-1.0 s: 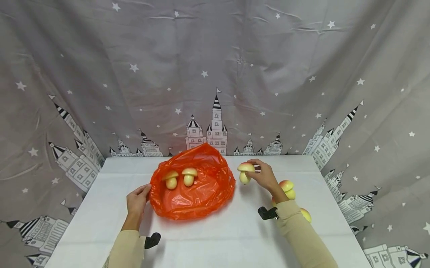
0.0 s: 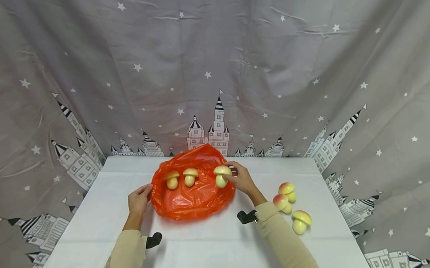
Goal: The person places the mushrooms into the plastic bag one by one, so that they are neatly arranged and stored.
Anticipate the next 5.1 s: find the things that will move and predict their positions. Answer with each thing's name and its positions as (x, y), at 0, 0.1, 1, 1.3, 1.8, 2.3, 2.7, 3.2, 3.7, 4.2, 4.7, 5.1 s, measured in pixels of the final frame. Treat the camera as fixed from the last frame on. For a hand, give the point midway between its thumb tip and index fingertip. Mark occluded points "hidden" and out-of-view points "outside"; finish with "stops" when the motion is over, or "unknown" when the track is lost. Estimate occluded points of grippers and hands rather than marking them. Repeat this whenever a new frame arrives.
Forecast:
yellow toy mushroom: (222, 175) (220, 175) (207, 178) (206, 178) (208, 176) (208, 174) stops
right hand: (215, 169) (212, 169) (201, 172) (199, 172) (200, 171) (201, 169) (198, 169) (197, 167) (199, 169) (216, 172) (240, 178) (258, 184)

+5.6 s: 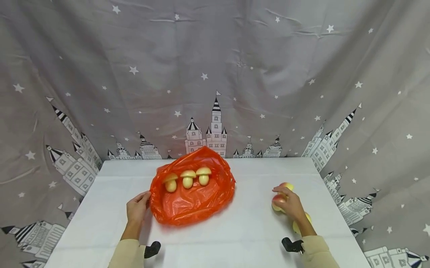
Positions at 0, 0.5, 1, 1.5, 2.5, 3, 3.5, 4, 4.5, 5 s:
yellow toy mushroom: (280, 204) (280, 204) (279, 206) (276, 205) (267, 205) (258, 202) (251, 199) (244, 197) (239, 194) (231, 192)
right hand: (265, 195) (265, 199) (266, 204) (265, 203) (259, 200) (250, 197) (243, 194) (237, 192) (232, 189) (224, 186)

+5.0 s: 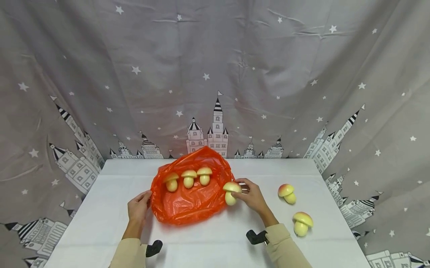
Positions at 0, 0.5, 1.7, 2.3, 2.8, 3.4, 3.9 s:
yellow toy mushroom: (232, 192) (224, 191) (202, 185) (191, 190) (180, 193) (170, 199) (169, 201)
right hand: (225, 186) (217, 185) (193, 180) (183, 184) (172, 188) (162, 194) (161, 196)

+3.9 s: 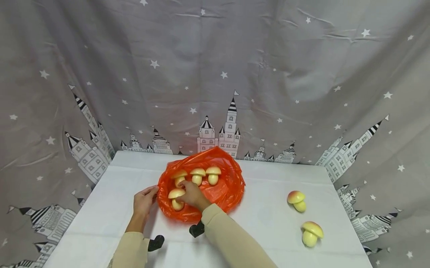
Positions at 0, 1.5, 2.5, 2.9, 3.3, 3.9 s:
right hand: (169, 192) (225, 182) (271, 191) (285, 198) (295, 208) (293, 218)

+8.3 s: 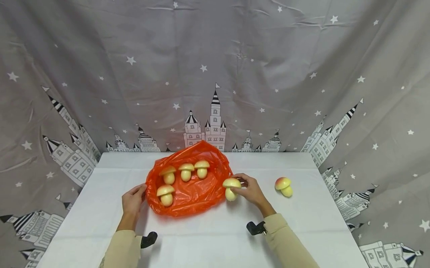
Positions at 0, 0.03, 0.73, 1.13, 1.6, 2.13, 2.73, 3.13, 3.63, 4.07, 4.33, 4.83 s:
yellow toy mushroom: (231, 188) (231, 188) (217, 182) (208, 182) (199, 182) (194, 181) (190, 184) (187, 188) (184, 191) stops
right hand: (224, 182) (223, 182) (209, 176) (200, 176) (192, 176) (187, 175) (182, 179) (179, 182) (176, 185) (178, 185) (184, 181) (203, 173)

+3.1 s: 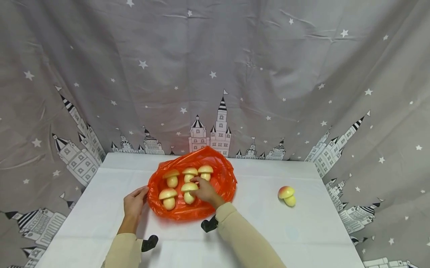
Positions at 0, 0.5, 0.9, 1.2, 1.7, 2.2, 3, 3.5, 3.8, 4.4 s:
right hand: (182, 186) (180, 189) (181, 189) (188, 185) (207, 178) (230, 172) (266, 178) (272, 189) (274, 191) (275, 192)

